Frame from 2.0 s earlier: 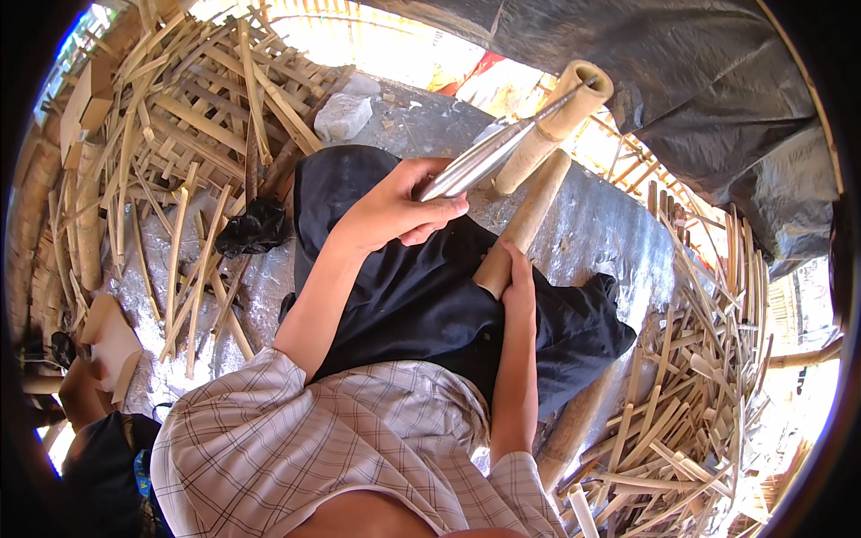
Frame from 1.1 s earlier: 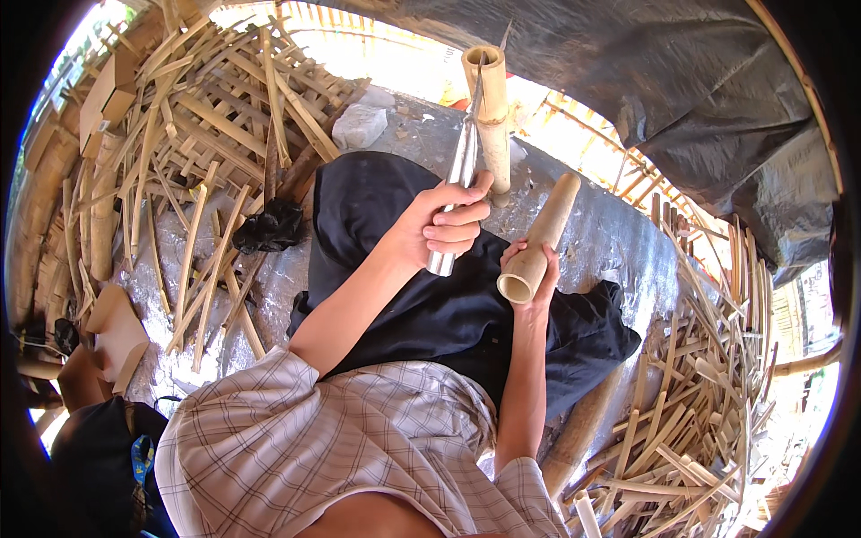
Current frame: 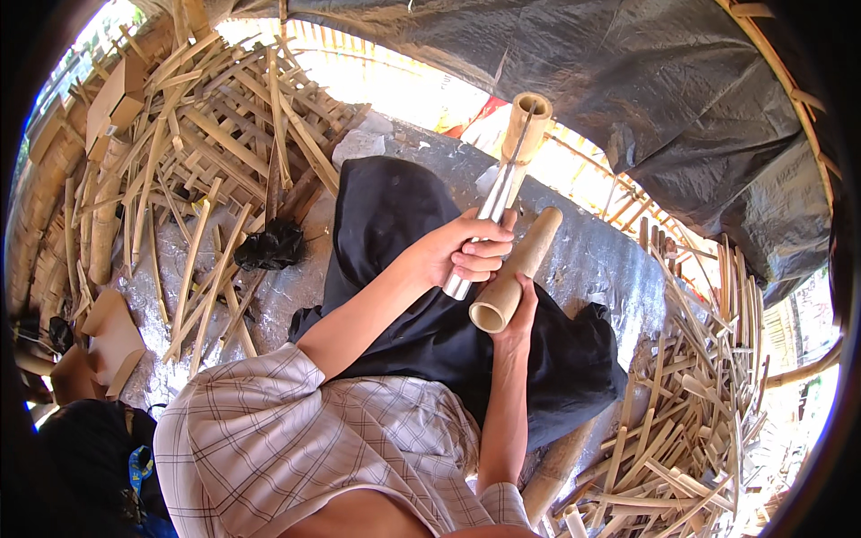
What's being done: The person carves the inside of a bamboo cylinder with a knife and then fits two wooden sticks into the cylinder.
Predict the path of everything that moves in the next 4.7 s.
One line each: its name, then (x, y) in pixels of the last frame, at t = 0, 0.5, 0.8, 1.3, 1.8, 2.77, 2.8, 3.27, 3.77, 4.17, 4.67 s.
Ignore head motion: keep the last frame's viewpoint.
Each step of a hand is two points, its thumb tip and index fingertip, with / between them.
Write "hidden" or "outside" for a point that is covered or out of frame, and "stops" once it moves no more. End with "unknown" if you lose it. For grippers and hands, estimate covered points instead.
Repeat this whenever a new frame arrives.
steel-handled knife: (499, 195) (499, 193) (503, 205) (499, 178) (513, 116) (508, 122) (508, 122) (509, 124) (510, 124) stops
thick bamboo tube mallet: (521, 265) (522, 261) (525, 263) (516, 262) (505, 261) (503, 262) (503, 262) (502, 262) (502, 262) (501, 263) hidden
bamboo cylinder with a node: (518, 159) (511, 154) (518, 161) (520, 148) (528, 100) (522, 107) (522, 107) (525, 110) stops
left hand: (507, 235)/(498, 231) (512, 236)/(500, 234) (517, 250)/(502, 246) (516, 223)/(502, 223) (527, 130)/(522, 145) (523, 143)/(515, 155) (523, 143)/(515, 155) (523, 144)/(515, 157) (524, 146)/(516, 159) (526, 150)/(519, 163) (529, 152)/(518, 164)
right hand: (524, 271)/(502, 269) (521, 275)/(499, 268) (519, 281)/(492, 265) (503, 274)/(483, 272) (485, 278)/(468, 279) unknown

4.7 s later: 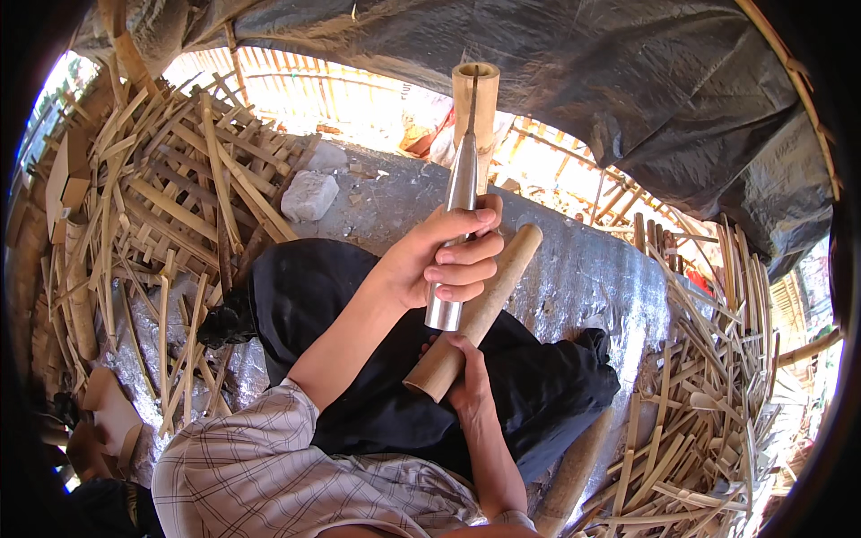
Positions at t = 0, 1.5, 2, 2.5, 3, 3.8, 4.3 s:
steel-handled knife: (463, 179) (465, 185) (466, 211) (474, 219) (494, 227) (516, 247) (480, 174)
thick bamboo tube mallet: hidden (478, 312) (511, 308) (743, 360) (608, 200) (629, 243) (631, 294)
bamboo cylinder with a node: (483, 151) (487, 154) (521, 208) (529, 214) (538, 221) (562, 239) (543, 248)
left hand: (485, 210)/(472, 228) (486, 214)/(473, 234) (415, 211)/(469, 211) (442, 218)/(471, 202) (477, 218)/(485, 228) (517, 224)/(536, 236) (480, 151)/(506, 182)

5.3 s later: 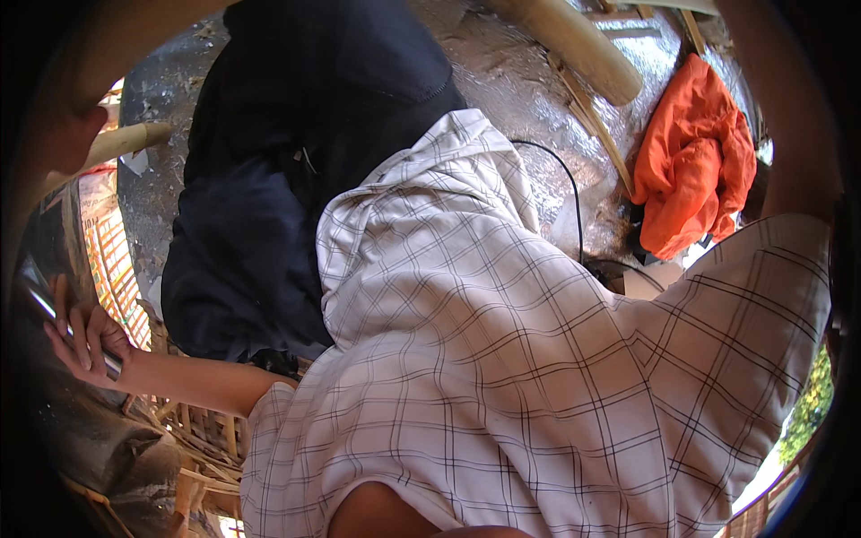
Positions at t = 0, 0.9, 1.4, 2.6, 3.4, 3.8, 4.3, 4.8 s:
steel-handled knife: (47, 309) (147, 342) (152, 368) (167, 374) (166, 369) (168, 372) (159, 368) (134, 365)
thick bamboo tube mallet: (81, 67) (94, 315) (158, 321) (141, 340) (148, 329) (151, 333) (149, 328) (150, 322)
bamboo cylinder with a node: (101, 148) (67, 275) (94, 264) (86, 252) (97, 226) (100, 230) (97, 225) (96, 234)
small black device with cable: hidden hidden hidden hidden (546, 224) (539, 137) (483, 63) (476, 60)
left hand: (54, 330)/(55, 275) (110, 365)/(94, 260) (158, 381)/(125, 308) (157, 400)/(113, 342) (141, 383)/(104, 327) (137, 390)/(107, 327) (118, 380)/(110, 294) (125, 368)/(124, 308)
right hand: (410, 39)/outside (198, 296)/(144, 240) (624, 132)/(627, 124) (590, 227)/(602, 209) (538, 231)/(573, 222) (531, 162)/(570, 140) (492, 90)/(521, 68) (568, 85)/(559, 74)

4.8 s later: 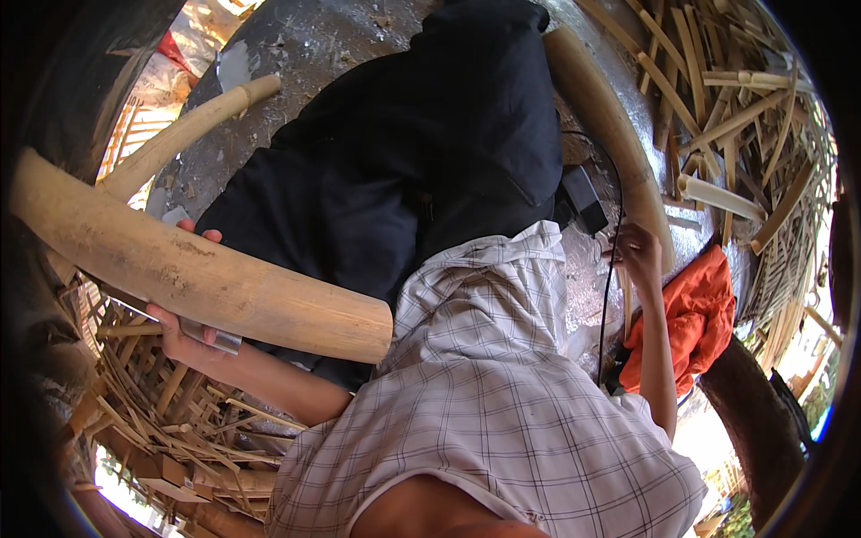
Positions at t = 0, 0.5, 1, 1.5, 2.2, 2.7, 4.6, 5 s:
steel-handled knife: (145, 308) (147, 269) (165, 273) (171, 256) (76, 129) (84, 99) (118, 79) (132, 89)
thick bamboo tube mallet: (188, 273) (210, 221) (206, 216) (212, 182) hidden hidden hidden outside
bamboo cylinder with a node: (175, 137) (153, 144) (99, 208) (100, 189) (116, 58) (137, 33) (147, 10) (176, 31)
left hand: (140, 309)/(156, 235) (178, 260)/(199, 192) (205, 246)/(205, 219) (223, 241)/(224, 258) (110, 150)/(99, 165) (113, 117)/(98, 131) (142, 110)/(134, 116) (156, 113)/(146, 122)
right hand: (621, 240)/(618, 228) (360, 114)/(356, 71) (235, 289)/(212, 216) (275, 261)/(247, 184) unknown

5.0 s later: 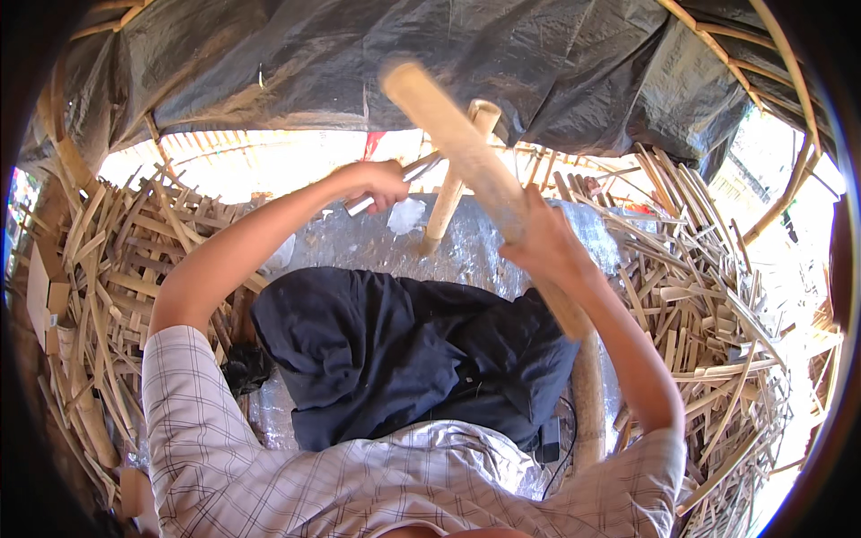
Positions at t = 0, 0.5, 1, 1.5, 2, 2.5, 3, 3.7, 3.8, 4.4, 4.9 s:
steel-handled knife: (410, 171) (402, 159) (414, 159) (398, 166) (412, 175) (399, 170) (413, 173) (421, 171) (409, 174) (400, 196) (400, 199)
thick bamboo tube mallet: (492, 186) (655, 93) (556, 144) (497, 185) (562, 136) (620, 98) (519, 144) (534, 187) (578, 157) (491, 227) (465, 223)
bamboo cylinder with a node: (453, 182) (444, 157) (454, 159) (438, 171) (455, 166) (439, 162) (450, 176) (456, 177) (451, 169) (443, 195) (430, 207)
left hand: (401, 196)/(396, 193) (385, 189)/(384, 188) (401, 187)/(398, 186) (389, 195)/(386, 193) (399, 204)/(396, 205) (387, 201)/(384, 198) (408, 194)/(406, 198) (407, 194)/(402, 202) (395, 199)/(389, 207) (384, 218)/(379, 227) (393, 223)/(386, 232)
right hand: (512, 232)/(534, 187) (591, 118)/(624, 82) (538, 193)/(548, 155) (518, 244)/(536, 190) (526, 216)/(552, 175) (580, 106)/(607, 83) (514, 188)/(528, 157) (527, 224)/(533, 199) (558, 194)/(564, 163) (490, 265)/(495, 237) (463, 266)/(486, 239)

